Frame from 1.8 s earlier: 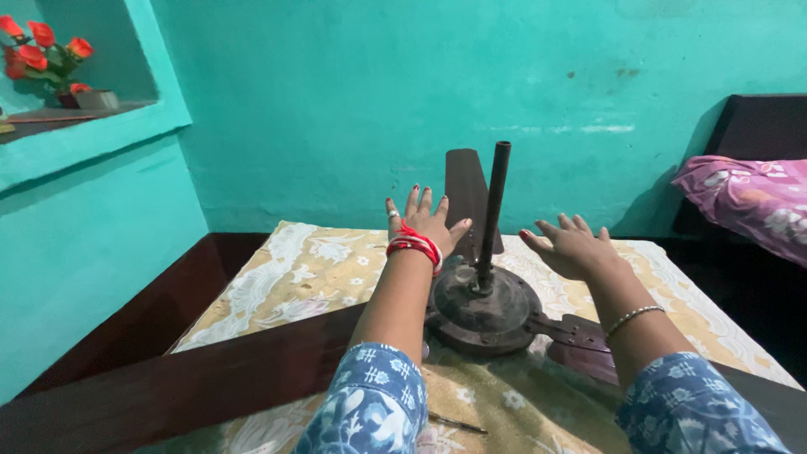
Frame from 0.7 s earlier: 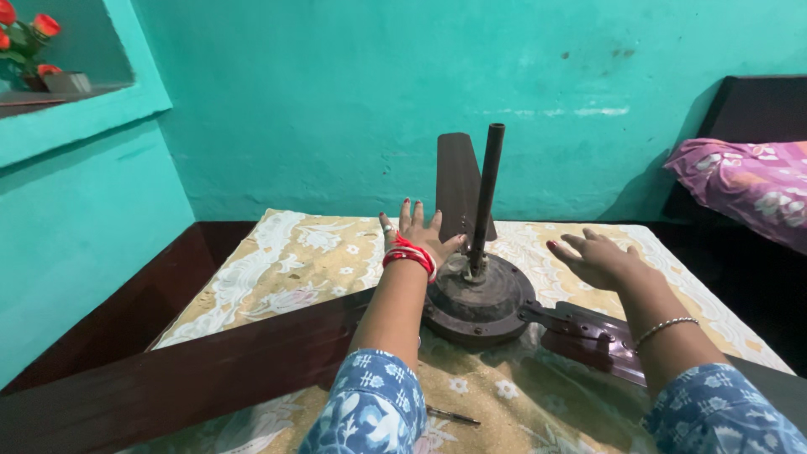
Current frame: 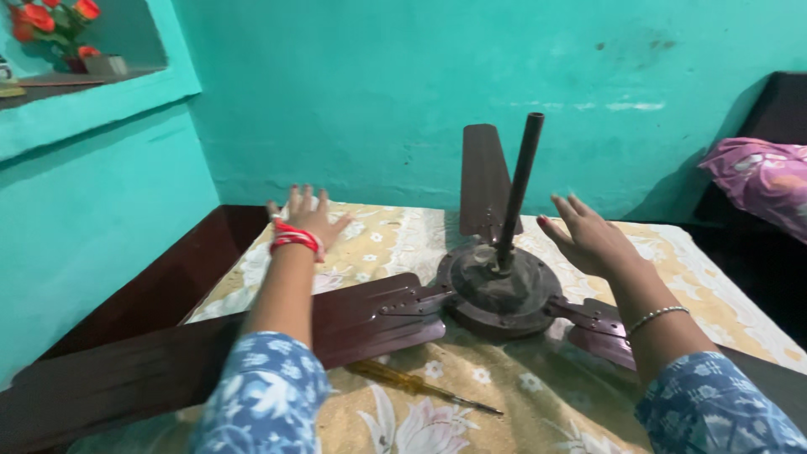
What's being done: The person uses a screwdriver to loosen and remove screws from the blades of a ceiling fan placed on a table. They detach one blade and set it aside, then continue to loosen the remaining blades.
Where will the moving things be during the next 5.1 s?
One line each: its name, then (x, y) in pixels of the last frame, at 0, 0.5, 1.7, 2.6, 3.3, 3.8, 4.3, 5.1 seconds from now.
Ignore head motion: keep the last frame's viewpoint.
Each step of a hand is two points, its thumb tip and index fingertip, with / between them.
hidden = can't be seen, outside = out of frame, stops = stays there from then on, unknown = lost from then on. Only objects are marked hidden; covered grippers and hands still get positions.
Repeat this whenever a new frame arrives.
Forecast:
yellow-handled screwdriver: (416, 385) (416, 385) (416, 385) (416, 385) (416, 385) hidden hidden (545, 331)
left hand: (352, 217)/(321, 186) (292, 215)/(254, 191) (418, 223)/(394, 197) (476, 254)/(453, 230) (456, 287)/(444, 268) (454, 357)/(454, 360) (473, 362)/(476, 362) (529, 304)/(533, 289)
right hand: (540, 222)/(558, 194) (492, 223)/(532, 159) (575, 248)/(598, 221) (665, 289)/(681, 279) (505, 308)/(540, 255) (501, 310)/(533, 261) (557, 331)/(572, 290) (550, 321)/(567, 298)

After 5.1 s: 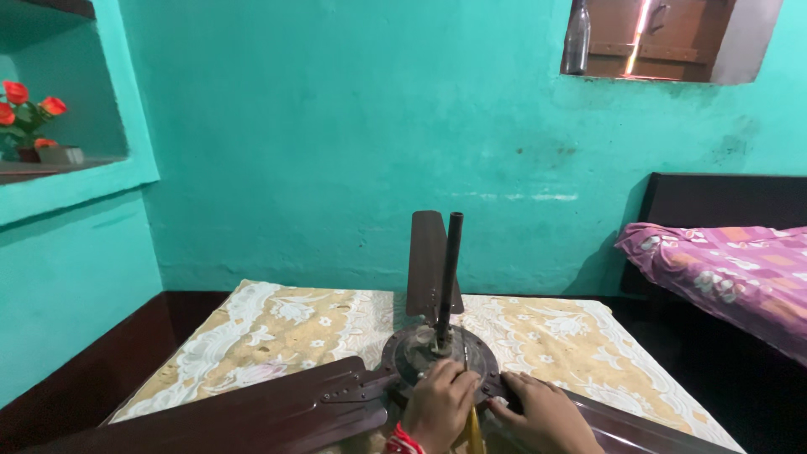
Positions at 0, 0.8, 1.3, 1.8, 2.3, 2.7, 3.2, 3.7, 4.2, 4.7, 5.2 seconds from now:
yellow-handled screwdriver: (473, 416) (460, 386) (446, 325) (491, 312) (496, 312) (493, 318) (493, 319) (493, 316) (496, 309) (521, 322) (505, 315)
left hand: (473, 388)/(476, 372) (472, 383)/(464, 358) (457, 317)/(440, 281) (500, 314)/(487, 263) (504, 311)/(495, 262) (505, 321)/(496, 273) (505, 323)/(495, 275) (504, 304)/(492, 264) (503, 297)/(491, 259) (526, 313)/(528, 270) (502, 312)/(495, 261)
right hand: (497, 404)/(511, 379) (497, 398)/(512, 383) (500, 440)/(511, 374) (507, 440)/(512, 379) (504, 439)/(512, 376) (503, 440)/(513, 377) (506, 440)/(514, 378) (505, 432)/(510, 373) (508, 432)/(511, 372) stops

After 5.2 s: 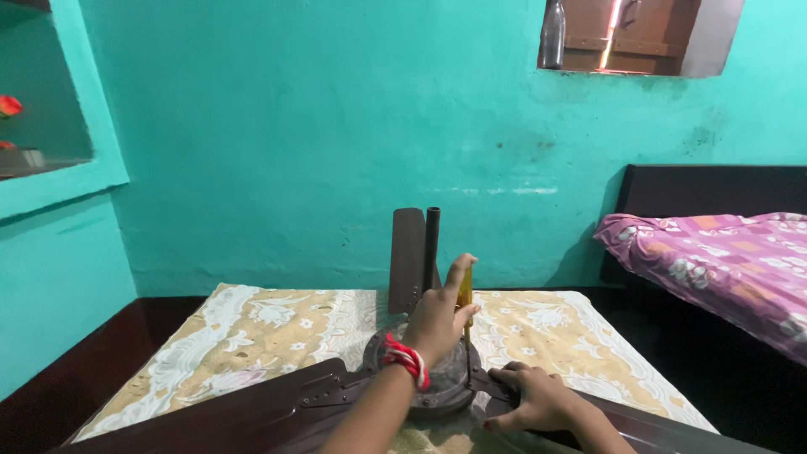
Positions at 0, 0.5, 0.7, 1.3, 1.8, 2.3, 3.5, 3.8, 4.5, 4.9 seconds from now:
yellow-handled screwdriver: (467, 313) (478, 300) (474, 293) (465, 275) (503, 324) (524, 340) (484, 328) (484, 329) (478, 334) (473, 319)
left hand: (478, 306)/(469, 256) (492, 299)/(494, 270) (497, 259)/(489, 285) (478, 271)/(476, 273) (479, 364)/(479, 350) (492, 378)/(484, 375) (477, 371)/(476, 364) stops
right hand: (491, 430)/(494, 372) (490, 429)/(491, 370) (489, 430)/(491, 366) (490, 347)/(482, 299) (485, 283)/(502, 253) (517, 326)/(544, 337) (484, 323)/(496, 314) (482, 326)/(498, 311) (474, 330)/(491, 309) (450, 311)/(451, 283)

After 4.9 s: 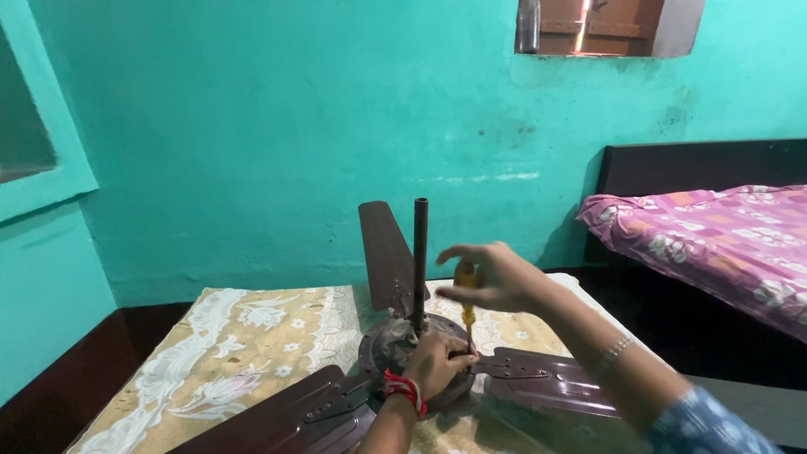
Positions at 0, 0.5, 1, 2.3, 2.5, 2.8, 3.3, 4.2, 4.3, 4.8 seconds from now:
left hand: (475, 359)/(476, 353) (480, 308)/(464, 253) (478, 291)/(481, 256) (490, 293)/(492, 248) (493, 294)/(490, 251) (472, 279)/(472, 246) (489, 282)/(480, 246) (493, 282)/(483, 244) (495, 280)/(487, 241) (483, 276)/(479, 237)
right hand: (446, 300)/(445, 272) (477, 322)/(475, 312) (528, 424)/(500, 354) (470, 379)/(473, 372) (475, 399)/(482, 367) (529, 450)/(511, 364) (510, 409)/(510, 383) (572, 369)/(566, 369) (576, 356)/(566, 359) (574, 355)/(568, 349)

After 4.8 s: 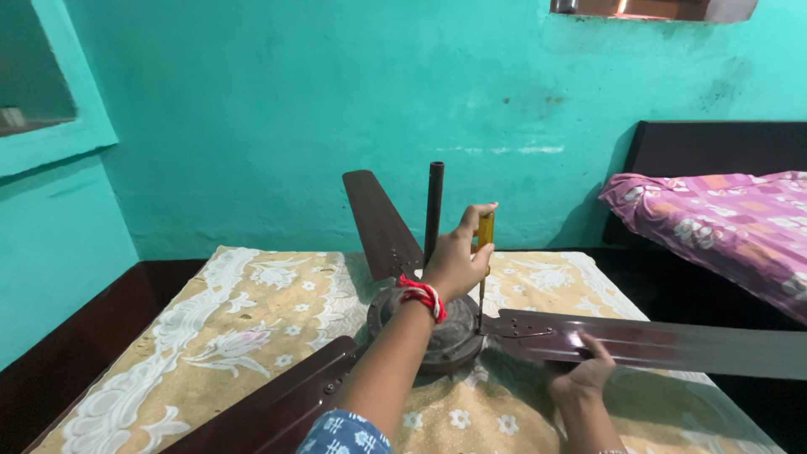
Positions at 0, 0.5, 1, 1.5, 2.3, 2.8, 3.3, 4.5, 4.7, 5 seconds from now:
yellow-handled screwdriver: (484, 262) (491, 262) (495, 254) (499, 255) (502, 266) (496, 261) (487, 263) (476, 266) (473, 267) (487, 269)
left hand: (495, 245)/(493, 205) (512, 249)/(504, 208) (509, 246)/(510, 208) (508, 254)/(522, 212) (513, 264)/(524, 219) (508, 251)/(514, 207) (505, 247)/(495, 209) (484, 244)/(477, 207) (479, 229)/(476, 208) (499, 232)/(494, 212)
right hand: (583, 330)/(578, 325) (557, 341)/(549, 332) (541, 340)/(536, 337) (541, 342)/(532, 340) (554, 330)/(539, 333) (546, 336)/(533, 333) (544, 338)/(530, 341) (540, 313)/(552, 303) (520, 324)/(536, 287) (500, 344)/(520, 317)

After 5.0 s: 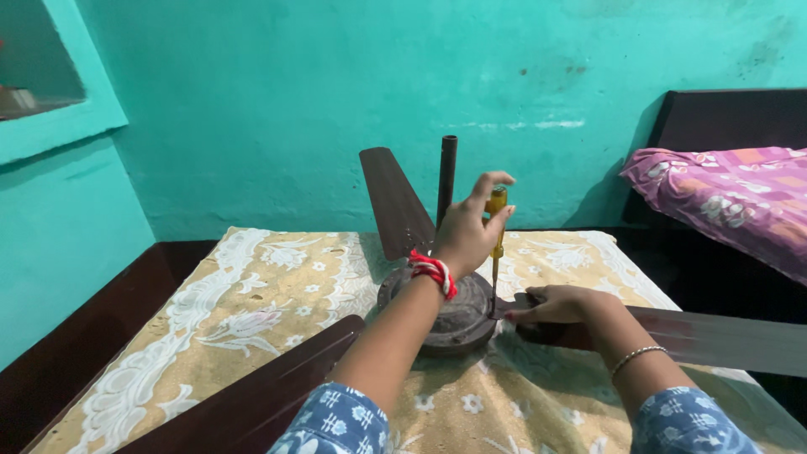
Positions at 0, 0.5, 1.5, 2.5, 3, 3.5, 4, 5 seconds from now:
yellow-handled screwdriver: (497, 246) (506, 241) (503, 237) (503, 236) (505, 227) (500, 241) (498, 244) (510, 237)
left hand: (511, 208)/(505, 187) (532, 216)/(529, 185) (522, 221)/(525, 180) (524, 225)/(524, 187) (522, 214)/(523, 181) (516, 212)/(523, 183) (517, 211)/(519, 178) (530, 222)/(538, 186)
right hand: (510, 323)/(531, 296) (530, 358)/(512, 291) (528, 369)/(513, 308) (524, 366)/(512, 305) stops

